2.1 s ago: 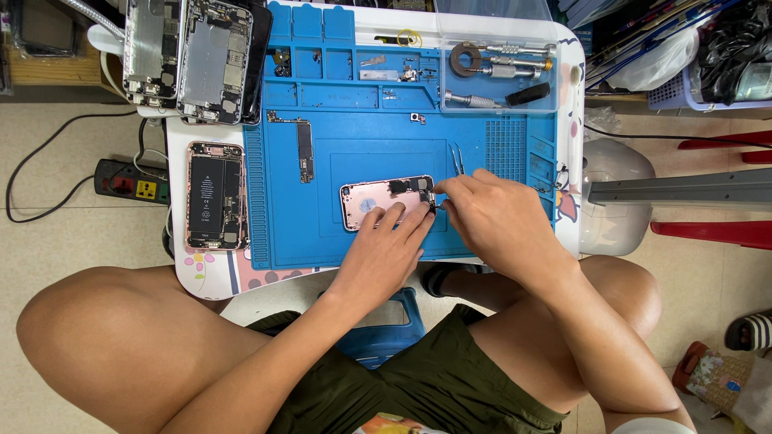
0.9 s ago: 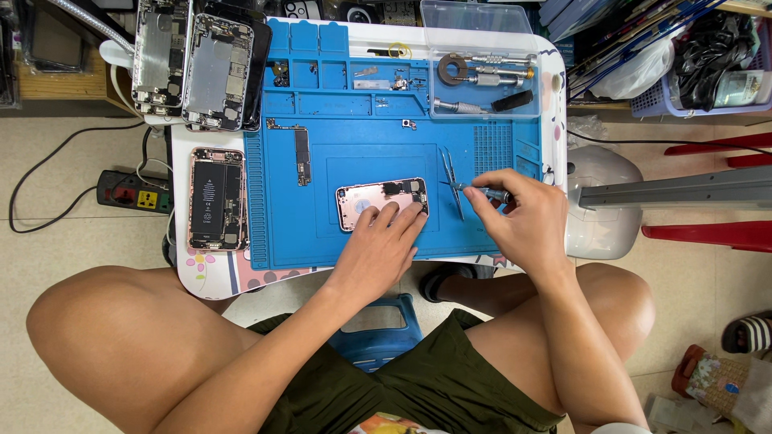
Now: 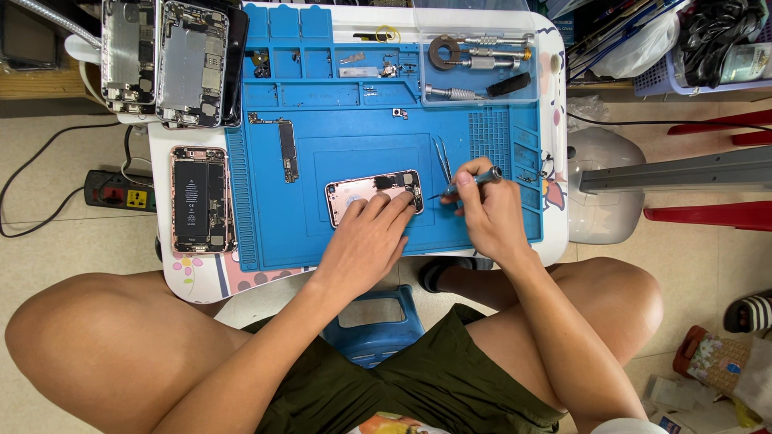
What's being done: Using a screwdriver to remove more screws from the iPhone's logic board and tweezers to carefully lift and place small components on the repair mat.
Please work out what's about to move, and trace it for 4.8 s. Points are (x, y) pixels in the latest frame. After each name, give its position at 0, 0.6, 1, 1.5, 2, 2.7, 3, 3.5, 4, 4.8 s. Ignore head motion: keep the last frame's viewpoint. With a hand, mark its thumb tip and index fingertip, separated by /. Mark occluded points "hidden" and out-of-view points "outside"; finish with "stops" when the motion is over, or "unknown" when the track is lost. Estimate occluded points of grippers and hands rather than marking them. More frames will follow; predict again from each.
light blue precision screwdriver: (468, 184) (455, 204) (454, 205) (460, 201) (462, 196) (459, 198) (463, 198) (457, 199) stops
right hand: (463, 172)/(454, 187) (440, 196)/(444, 204) (440, 195)/(440, 205) (445, 191)/(439, 203) (451, 190)/(440, 201) (448, 190)/(438, 201) (450, 190)/(442, 201) (444, 190)/(438, 201) stops

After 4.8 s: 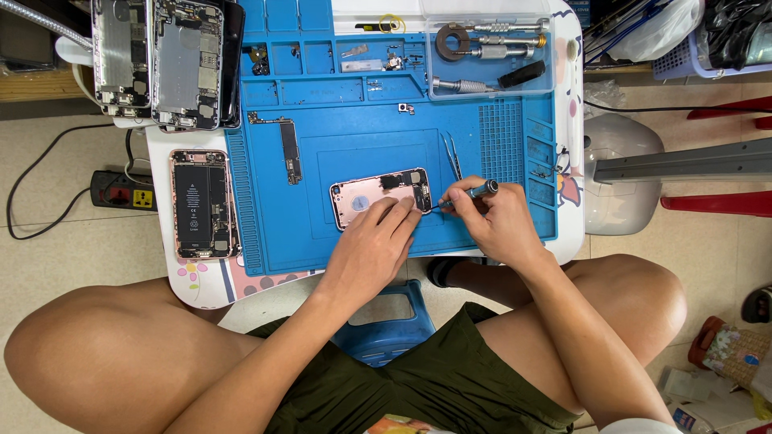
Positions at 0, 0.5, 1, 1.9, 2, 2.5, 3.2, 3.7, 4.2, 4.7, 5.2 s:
light blue precision screwdriver: (467, 195) (469, 194) (467, 198) (469, 198) (470, 198) (492, 189) (339, 262) (294, 252) (299, 251) (466, 208) (480, 204)
left hand: (414, 235)/(420, 211) (410, 236)/(420, 212) (411, 230)/(425, 210) (411, 228)/(422, 214) (411, 231)/(418, 218) (256, 210)/(255, 212) (255, 214)/(257, 214) (258, 208)/(259, 212) (257, 210)/(258, 211) (358, 210)/(365, 203) (424, 211)/(429, 199)
right hand: (453, 187)/(445, 199) (453, 185)/(443, 198) (451, 191)/(442, 202) (449, 196)/(450, 199) (452, 195)/(451, 199) (464, 179)/(466, 183) (323, 262)/(312, 255) (280, 249)/(269, 238) (283, 248)/(272, 236) (449, 204)/(441, 202) (460, 200)/(462, 196)

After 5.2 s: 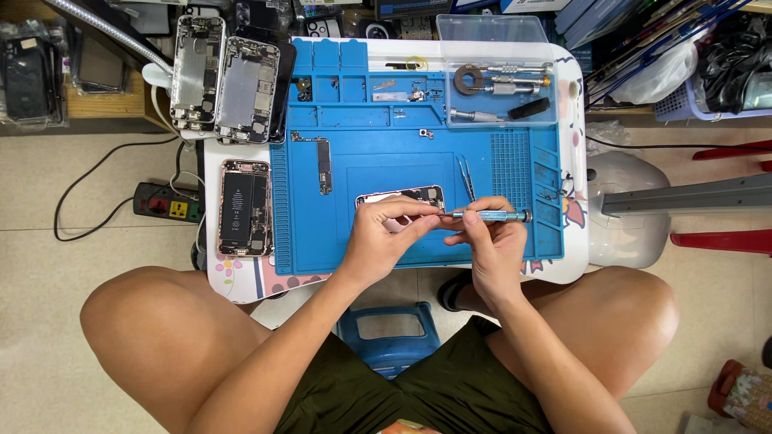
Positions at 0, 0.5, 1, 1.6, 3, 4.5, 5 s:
left hand: (437, 217)/(442, 207) (439, 223)/(439, 218) (438, 226)/(437, 219) (437, 225)/(437, 220) (437, 225)/(436, 220) (437, 229)/(436, 210) (432, 230)/(433, 225)
right hand: (469, 211)/(472, 209) (485, 205)/(484, 207) (465, 217)/(469, 216) stops

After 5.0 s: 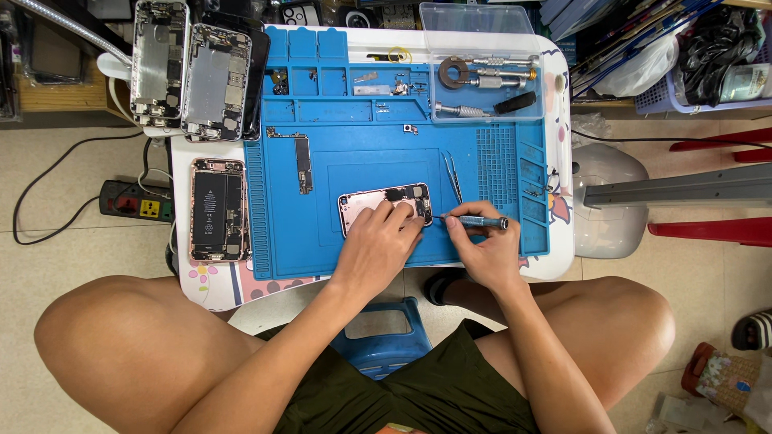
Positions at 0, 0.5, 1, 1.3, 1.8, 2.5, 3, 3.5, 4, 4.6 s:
light blue precision screwdriver: (475, 221) (468, 226) (465, 227) (464, 227) (462, 227) (451, 215) (452, 211) (443, 219) (449, 218) (439, 219)
right hand: (450, 216)/(454, 214) (440, 219)/(444, 221) (439, 221)/(443, 222) (440, 221)/(442, 222) (442, 225)/(438, 223) (432, 211)/(435, 213) (432, 214)/(455, 197) (445, 204)/(442, 205) (441, 216)/(438, 201) (442, 214)/(442, 214)

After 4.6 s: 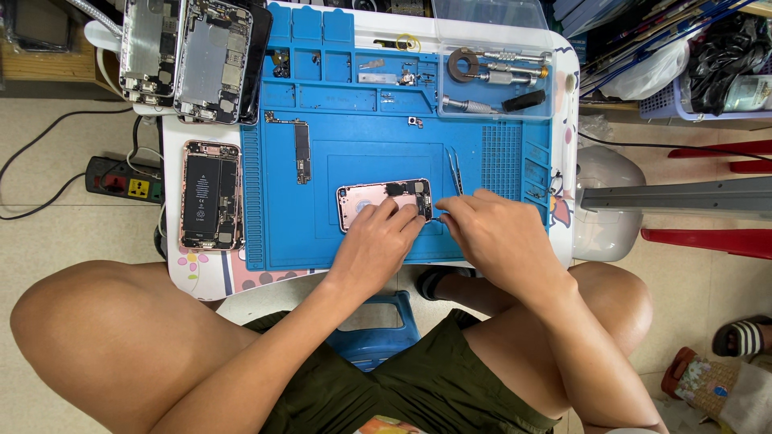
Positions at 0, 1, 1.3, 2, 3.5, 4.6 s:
light blue precision screwdriver: (444, 217) (442, 216) (443, 219) hidden (492, 191) (465, 172)
left hand: (407, 232)/(419, 223) (408, 233)/(416, 221) (410, 234)/(417, 221) (414, 239)/(420, 222) (414, 237)/(427, 222) (427, 230)/(424, 187)
right hand: (448, 212)/(448, 212) (447, 214)/(444, 212) (447, 218)/(441, 207) (446, 213)/(448, 215) (482, 183)/(482, 177) (450, 162)/(451, 170)

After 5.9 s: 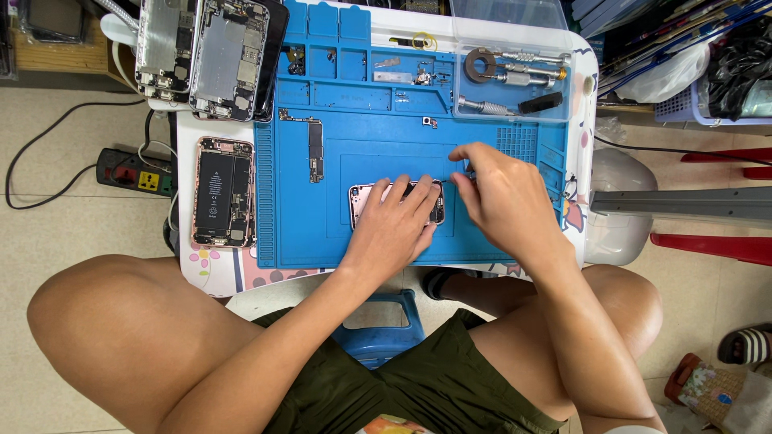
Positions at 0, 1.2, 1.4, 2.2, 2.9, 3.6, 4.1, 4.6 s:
light blue precision screwdriver: (466, 176) (473, 178) (474, 179) (485, 177) (483, 177) (499, 186) (530, 185) (517, 197)
left hand: (434, 226)/(435, 189) (432, 226)/(436, 192) (432, 226)/(436, 191) (433, 225)/(436, 191) (433, 226)/(436, 191) (438, 199)/(441, 193) (444, 203)/(448, 201) (446, 208)/(450, 207)
right hand: (461, 172)/(455, 158) (464, 184)/(462, 173) (463, 180)/(465, 167) (471, 181)/(477, 167) (470, 179)/(475, 168) (484, 181)/(502, 171) (513, 185)/(525, 182) (522, 183)/(503, 195)

